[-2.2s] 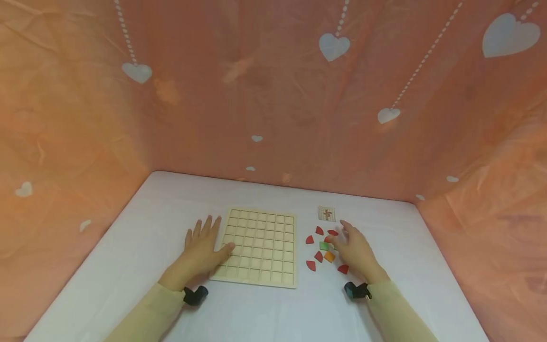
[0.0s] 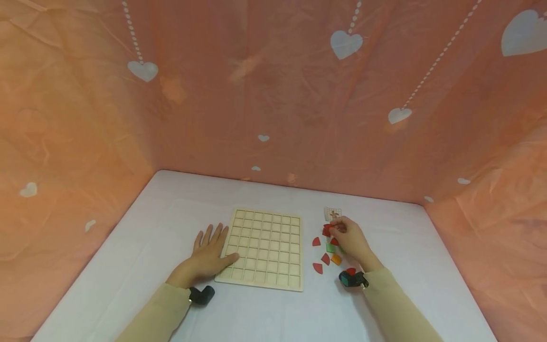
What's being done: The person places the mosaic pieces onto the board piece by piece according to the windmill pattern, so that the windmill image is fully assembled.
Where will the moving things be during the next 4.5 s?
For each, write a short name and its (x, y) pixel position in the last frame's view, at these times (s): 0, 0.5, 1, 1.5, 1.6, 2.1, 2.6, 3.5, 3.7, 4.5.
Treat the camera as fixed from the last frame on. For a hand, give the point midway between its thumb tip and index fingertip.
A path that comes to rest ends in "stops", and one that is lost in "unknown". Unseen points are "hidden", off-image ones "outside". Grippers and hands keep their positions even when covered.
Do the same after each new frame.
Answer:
red quarter-circle tile: (328, 228) (284, 222) (267, 225) stops
right hand: (326, 228) (284, 222) (265, 224) (262, 225) (262, 226) (271, 224) (308, 231) (311, 243) (311, 244) (303, 238)

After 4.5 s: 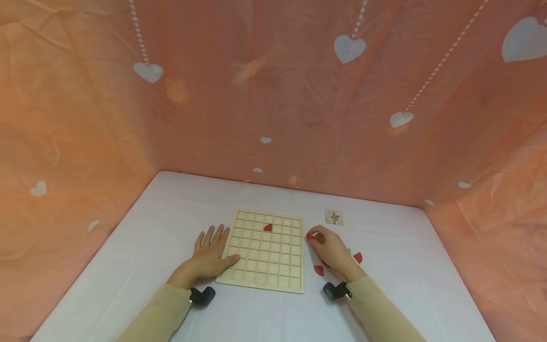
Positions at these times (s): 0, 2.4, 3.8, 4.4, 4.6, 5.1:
red quarter-circle tile: (310, 237) (267, 234) stops
right hand: (305, 239) (265, 234) (332, 248) (345, 250) (351, 250) (355, 255)

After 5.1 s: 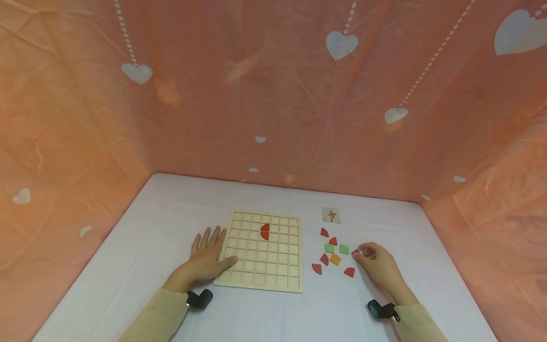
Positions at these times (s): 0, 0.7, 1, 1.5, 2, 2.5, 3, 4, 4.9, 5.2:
red quarter-circle tile: (356, 253) (356, 252) (356, 252) (354, 254) (318, 233) (276, 235) stops
right hand: (352, 253) (351, 254) (351, 254) (347, 254) (314, 236) (273, 233) (269, 235) (270, 236) (315, 230) (318, 232)

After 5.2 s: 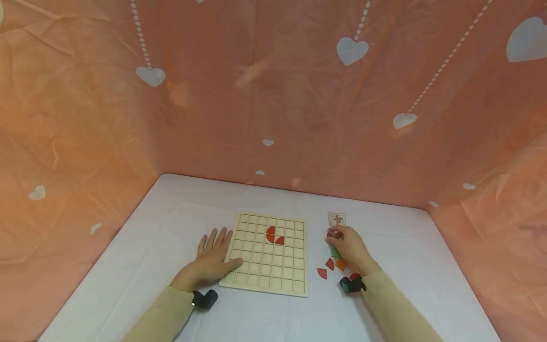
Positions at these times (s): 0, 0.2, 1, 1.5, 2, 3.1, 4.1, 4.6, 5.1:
red quarter-circle tile: (331, 235) (331, 235) (332, 234) (320, 235) (293, 238) (289, 241) stops
right hand: (324, 236) (324, 237) (324, 236) (313, 238) (288, 238) (285, 240) (288, 242) (293, 245) (322, 254)

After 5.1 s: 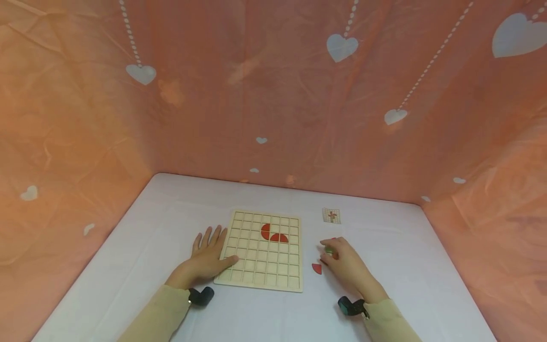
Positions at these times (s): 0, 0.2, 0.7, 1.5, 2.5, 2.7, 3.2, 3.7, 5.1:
red quarter-circle tile: (323, 259) (323, 259) (324, 258) (325, 258) (325, 258) (321, 251) (278, 244) (254, 241) (252, 242)
right hand: (317, 250) (318, 255) (319, 258) (320, 260) (321, 261) (316, 252) (275, 242) (249, 241) (247, 243)

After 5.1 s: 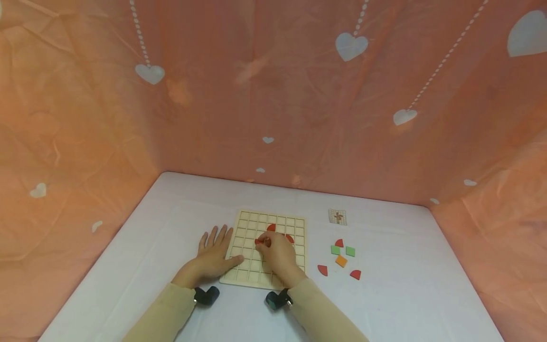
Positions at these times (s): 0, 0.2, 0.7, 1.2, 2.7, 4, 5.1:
red quarter-circle tile: (323, 270) (323, 270) (323, 270) hidden (321, 268) (293, 250) (268, 245)
right hand: (253, 243) (253, 243) (260, 242) (304, 247) (318, 269) (291, 247) (262, 244)

